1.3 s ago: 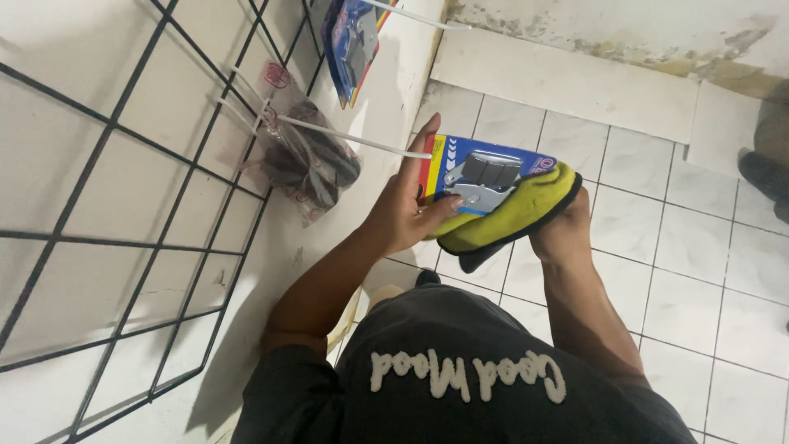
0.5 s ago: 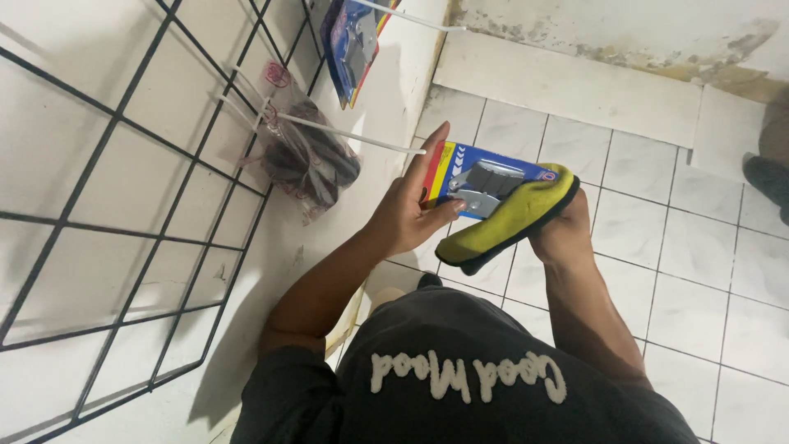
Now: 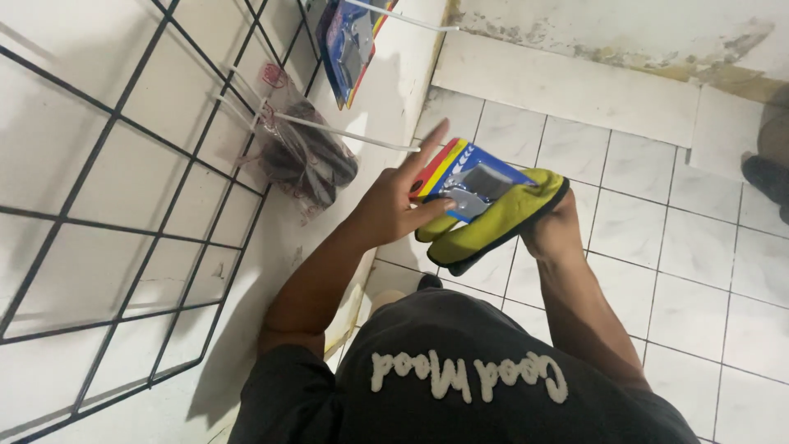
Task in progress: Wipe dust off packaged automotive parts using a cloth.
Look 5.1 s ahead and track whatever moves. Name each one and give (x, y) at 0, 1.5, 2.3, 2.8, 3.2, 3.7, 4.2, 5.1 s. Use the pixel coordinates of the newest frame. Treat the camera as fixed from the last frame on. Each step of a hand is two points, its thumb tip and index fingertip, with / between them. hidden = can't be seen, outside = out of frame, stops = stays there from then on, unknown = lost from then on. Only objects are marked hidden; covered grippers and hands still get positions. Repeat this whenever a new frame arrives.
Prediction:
blue carded brake pad package: (472, 183) (476, 159) (469, 153) stops
yellow and dark gray cloth: (503, 221) (484, 216) (487, 216) (492, 213) (490, 216) (489, 214) (493, 199) (483, 214)
left hand: (449, 205)/(442, 122) (454, 196)/(430, 134) (452, 193)/(419, 131) (456, 194)/(426, 132) (453, 194)/(426, 131) (451, 189)/(427, 126) (457, 185)/(434, 129) (463, 191)/(440, 133)
right hand: (514, 193)/(511, 191) (472, 195)/(476, 180) (475, 194)/(478, 182) (485, 195)/(483, 188) (485, 196)/(485, 194) (488, 201)/(487, 197) (459, 210)/(481, 183) (487, 194)/(491, 180)

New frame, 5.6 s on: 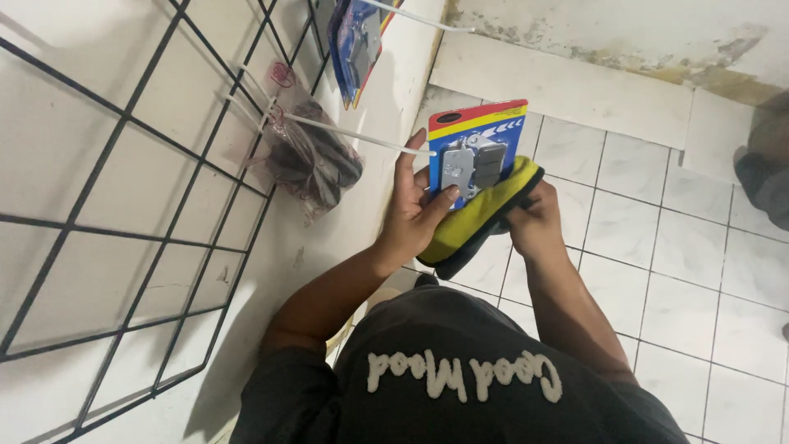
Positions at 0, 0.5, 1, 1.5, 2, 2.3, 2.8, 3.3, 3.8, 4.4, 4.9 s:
blue carded brake pad package: (475, 158) (476, 158) (472, 157) (487, 170) (489, 170) (488, 173) (488, 187) (489, 185) (491, 171) stops
yellow and dark gray cloth: (485, 216) (481, 218) (483, 217) (506, 211) (502, 213) (503, 211) (522, 191) (524, 191) (499, 212) (493, 219) (495, 209)
left hand: (455, 193)/(417, 130) (456, 191)/(426, 130) (449, 188)/(421, 125) (460, 197)/(446, 135) (459, 195)/(440, 130) (460, 198)/(445, 136) (473, 212)/(479, 160) (477, 215)/(481, 161) (462, 200)/(449, 139) (457, 193)/(438, 131) (468, 199)/(448, 135)
right hand: (486, 197)/(487, 185) (477, 199)/(482, 185) (493, 204)/(493, 199) (518, 175)/(515, 176) (507, 179)/(507, 180) (501, 178)/(505, 178) (513, 172)/(529, 161) (521, 165)/(529, 161) (506, 179)/(496, 187) (493, 199)/(494, 195) (489, 198)/(495, 187)

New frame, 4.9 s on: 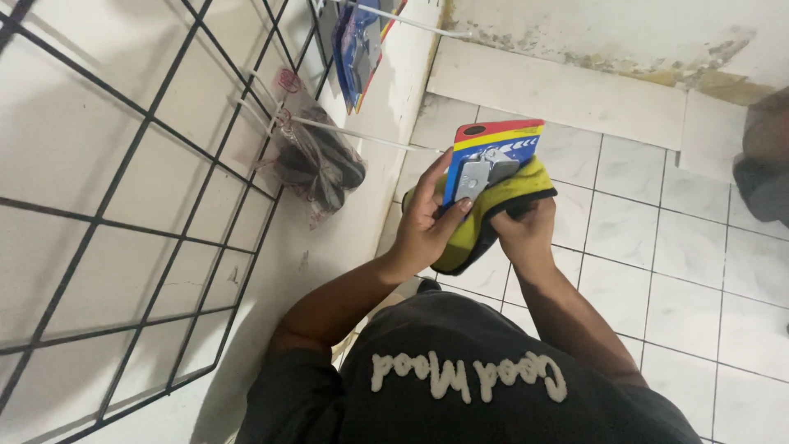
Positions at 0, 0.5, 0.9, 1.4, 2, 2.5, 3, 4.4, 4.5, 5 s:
blue carded brake pad package: (489, 166) (484, 160) (488, 158) (502, 155) (508, 170) (499, 161) (514, 181) (500, 174) (499, 173) (504, 180)
yellow and dark gray cloth: (494, 211) (495, 201) (496, 200) (504, 204) (522, 208) (498, 214) (512, 217) (505, 223) (505, 224) (525, 222)
left hand: (468, 201)/(447, 139) (463, 209)/(447, 156) (466, 203)/(451, 144) (476, 196)/(469, 138) (474, 206)/(464, 151) (472, 201)/(459, 145) (478, 215)/(479, 167) (469, 208)/(458, 149) stops
right hand: (488, 200)/(494, 190) (492, 201)/(494, 186) (497, 203)/(497, 186) (507, 201)/(506, 179) (511, 209)/(512, 190) (502, 201)/(510, 177) (492, 194)/(494, 174) (505, 232)/(506, 198) (512, 233)/(505, 202) (520, 230)/(517, 226)

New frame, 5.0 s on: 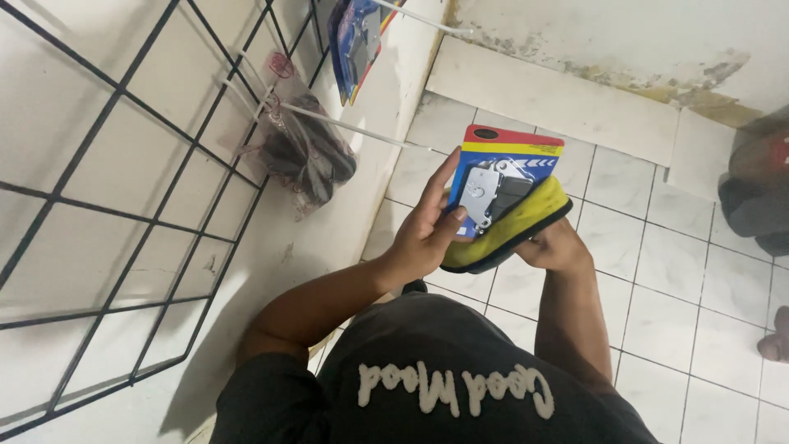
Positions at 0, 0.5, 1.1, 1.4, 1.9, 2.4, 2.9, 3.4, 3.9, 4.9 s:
blue carded brake pad package: (499, 183) (496, 179) (501, 182) (510, 181) (506, 176) (495, 167) (483, 163) (499, 180) (497, 182) (494, 174)
yellow and dark gray cloth: (515, 227) (509, 230) (510, 231) (510, 240) (508, 224) (489, 219) (482, 217) (490, 221) (497, 215) (496, 212)
left hand: (464, 208)/(455, 144) (468, 208)/(452, 141) (474, 208)/(462, 142) (482, 210)/(473, 142) (475, 195)/(473, 135) (469, 191)/(461, 132) (456, 199)/(443, 141) (475, 216)/(461, 158) (475, 219)/(465, 164) (471, 205)/(464, 148)
right hand: (510, 235)/(507, 230) (512, 232)/(507, 225) (489, 221)/(490, 206) (489, 220)/(490, 205) (506, 229)/(509, 214) (475, 197)/(479, 176) (476, 211)/(482, 189) (483, 209)/(491, 198) (509, 194)/(512, 196) (508, 198)/(506, 193)

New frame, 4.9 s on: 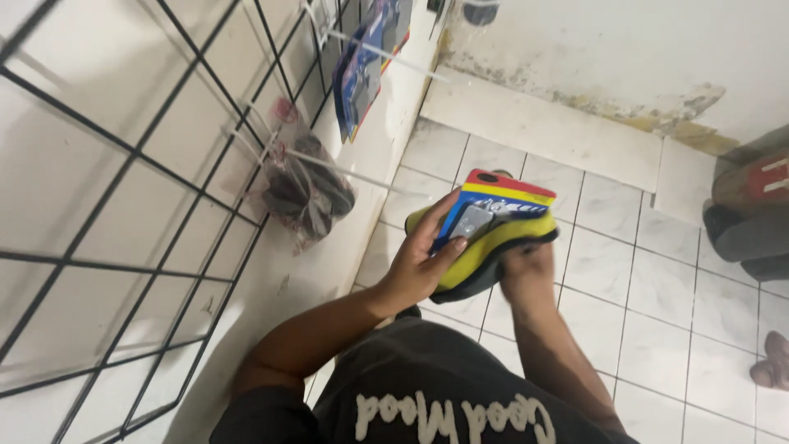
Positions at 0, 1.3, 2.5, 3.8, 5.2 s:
blue carded brake pad package: (488, 215) (500, 198) (492, 204) (491, 222) (478, 217)
yellow and dark gray cloth: (492, 249) (484, 247) (481, 262) (486, 264) (478, 260)
left hand: (467, 245)/(459, 190) (471, 234)/(463, 179) (467, 230)/(448, 168) (466, 246)/(470, 194) (453, 238)/(433, 172)
right hand: (503, 236)/(501, 230) (493, 248)/(495, 218) (509, 233)/(495, 236) (519, 230)/(512, 230) (500, 235)/(496, 229)

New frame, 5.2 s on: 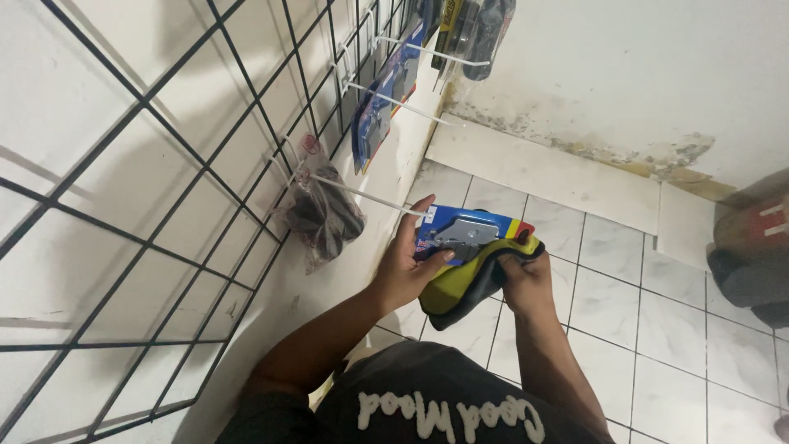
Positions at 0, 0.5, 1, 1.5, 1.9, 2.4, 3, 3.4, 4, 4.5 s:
right hand: (494, 256)/(490, 250) (493, 257)/(490, 253) (498, 260)/(492, 256) (482, 273)/(484, 258) (483, 274)/(484, 259) (488, 268)/(487, 257) (489, 256)/(488, 247) (485, 264)/(483, 252) (483, 264)/(483, 253) (495, 259)/(490, 255)

